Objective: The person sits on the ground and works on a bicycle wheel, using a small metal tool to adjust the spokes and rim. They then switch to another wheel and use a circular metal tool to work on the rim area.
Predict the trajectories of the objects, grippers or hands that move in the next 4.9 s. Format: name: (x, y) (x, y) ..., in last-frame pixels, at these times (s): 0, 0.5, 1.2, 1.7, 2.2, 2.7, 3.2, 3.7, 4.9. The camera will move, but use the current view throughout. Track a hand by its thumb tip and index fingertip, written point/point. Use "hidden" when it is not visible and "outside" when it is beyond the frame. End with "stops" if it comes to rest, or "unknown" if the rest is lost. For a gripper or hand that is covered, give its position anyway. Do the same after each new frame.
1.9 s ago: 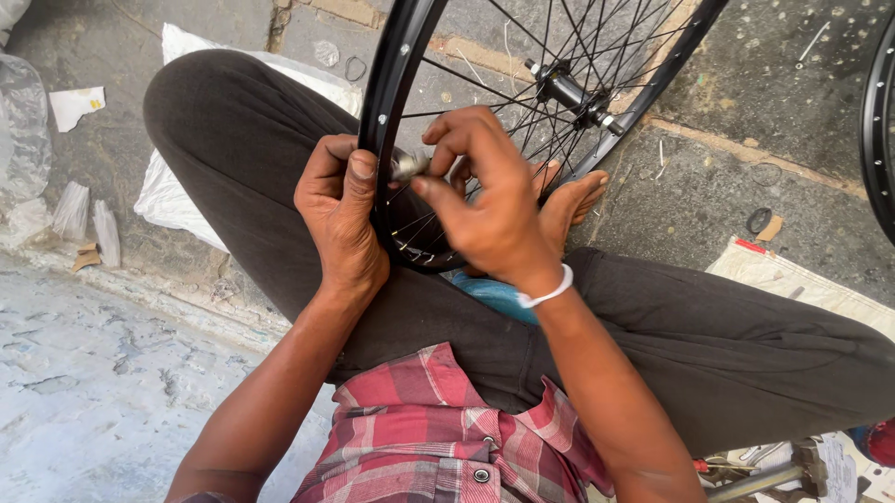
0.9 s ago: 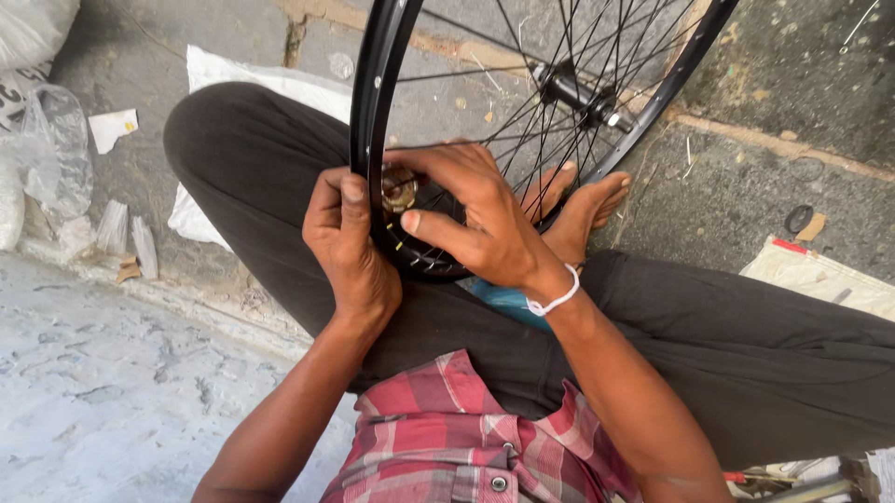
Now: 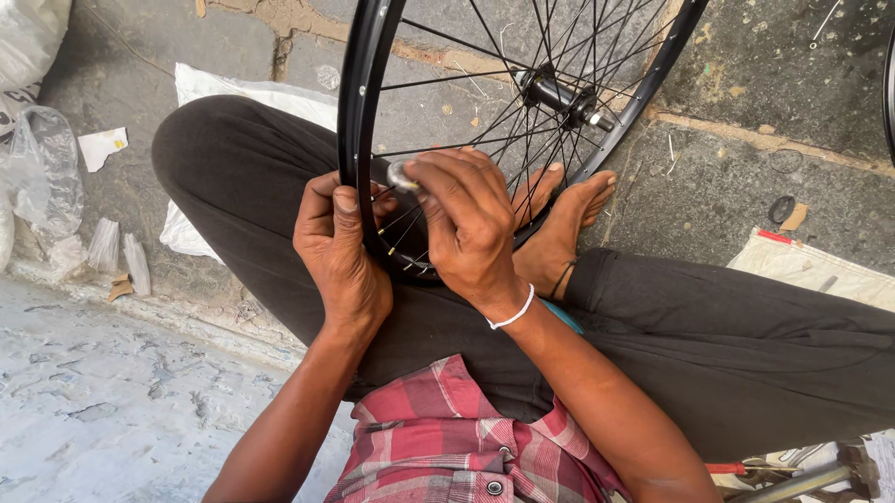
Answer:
round metal spoke wrench: (403, 176) (391, 188) (396, 190) (449, 182) (402, 210) (401, 209) (413, 206) (404, 215) (385, 178)
left hand: (345, 191)/(360, 184) (349, 193)/(368, 194) (352, 198)/(365, 191) (356, 144)/(371, 183) (365, 200)/(385, 201) (361, 192)/(379, 193) (370, 200)/(388, 192) (339, 191)/(362, 180) (338, 170)/(353, 166)
right hand: (421, 183)/(413, 157) (389, 210)/(386, 169) (405, 219)/(417, 201) (441, 195)/(461, 175) (418, 238)/(414, 210) (405, 239)/(403, 166) (431, 206)/(425, 148) (403, 240)/(410, 208) (407, 176)/(395, 106)

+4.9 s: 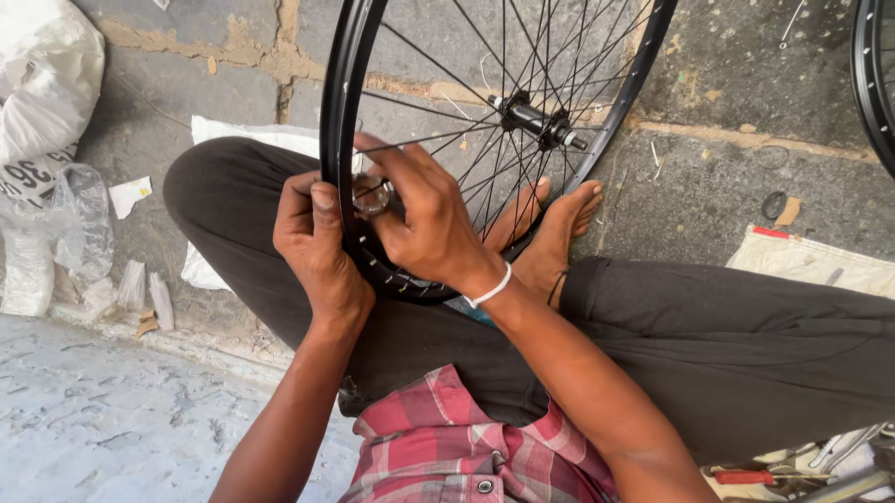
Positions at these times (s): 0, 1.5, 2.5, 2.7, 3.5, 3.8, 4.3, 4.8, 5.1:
round metal spoke wrench: (369, 194) (380, 194) (418, 179) (385, 183) (387, 194) (382, 187) (394, 205) (389, 201) (388, 200)
left hand: (325, 189)/(340, 186) (330, 180)/(355, 182) (355, 162)/(365, 200) (343, 198)/(356, 203) (346, 193)/(361, 196) (333, 179)/(350, 170) (346, 199)/(365, 211) (344, 192)/(364, 195) (345, 193)/(364, 192)
right hand: (390, 192)/(374, 129) (382, 231)/(374, 170) (405, 195)/(430, 155) (399, 239)/(391, 172) (394, 206)/(389, 158) (383, 217)/(395, 190) (410, 242)/(408, 188) (386, 227)/(388, 204) (388, 223)/(393, 199)

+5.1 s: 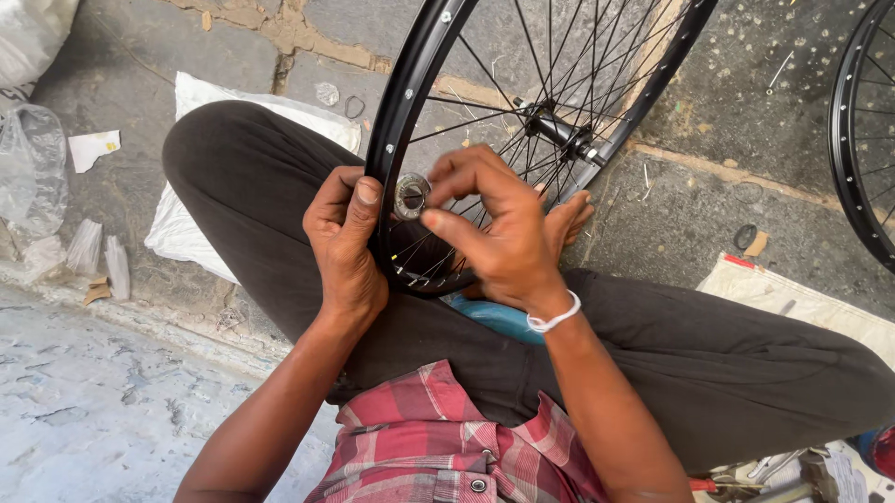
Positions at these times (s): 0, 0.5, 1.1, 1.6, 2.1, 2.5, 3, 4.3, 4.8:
black spoked bicycle wheel: (554, 129) (553, 134) (563, 144) (563, 134) (567, 123) (562, 128) (574, 139) (558, 132) (555, 133)
round metal spoke wrench: (410, 196) (406, 198) (420, 181) (390, 183) (398, 170) (395, 166) (413, 169) (413, 197) (413, 188)
left hand: (364, 184)/(380, 185) (365, 182)/(378, 185) (368, 181)/(384, 209) (351, 168)/(369, 167) (352, 164)/(362, 172) (359, 168)/(373, 170) (377, 170)/(386, 164) (374, 174)/(387, 172) (371, 177)/(385, 178)
right hand: (407, 219)/(415, 195) (401, 235)/(404, 168) (428, 219)/(420, 166) (400, 201)/(391, 150) (415, 191)/(408, 170) (404, 197)/(404, 176) (403, 212)/(409, 152) (407, 227)/(405, 158) (423, 189)/(422, 141)

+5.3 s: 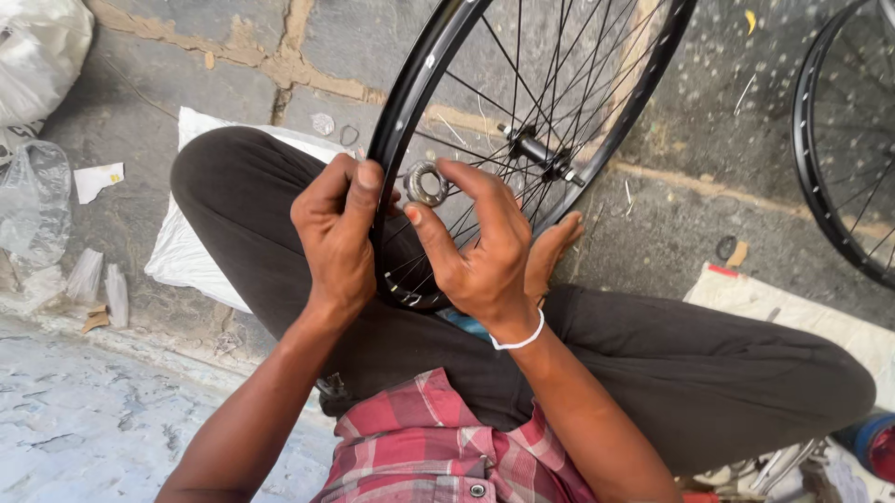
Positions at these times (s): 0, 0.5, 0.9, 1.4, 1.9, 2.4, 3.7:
black spoked bicycle wheel: (536, 151) (556, 146) (547, 143) (553, 145) (548, 145) (527, 161) (544, 141)
round metal spoke wrench: (427, 183) (404, 197) (405, 191) (401, 181) (404, 189) (392, 191) (407, 211)
left hand: (369, 164)/(379, 198) (368, 194)/(380, 193) (357, 190)/(367, 188) (365, 185)/(378, 183) (361, 192)/(366, 177) (313, 145)/(356, 165) (371, 194)/(385, 201)
right hand: (412, 203)/(443, 166) (408, 211)/(409, 177) (402, 203)/(416, 181) (413, 223)/(417, 177) (405, 215)/(414, 194) (388, 207)/(400, 192) (416, 216)/(416, 154)

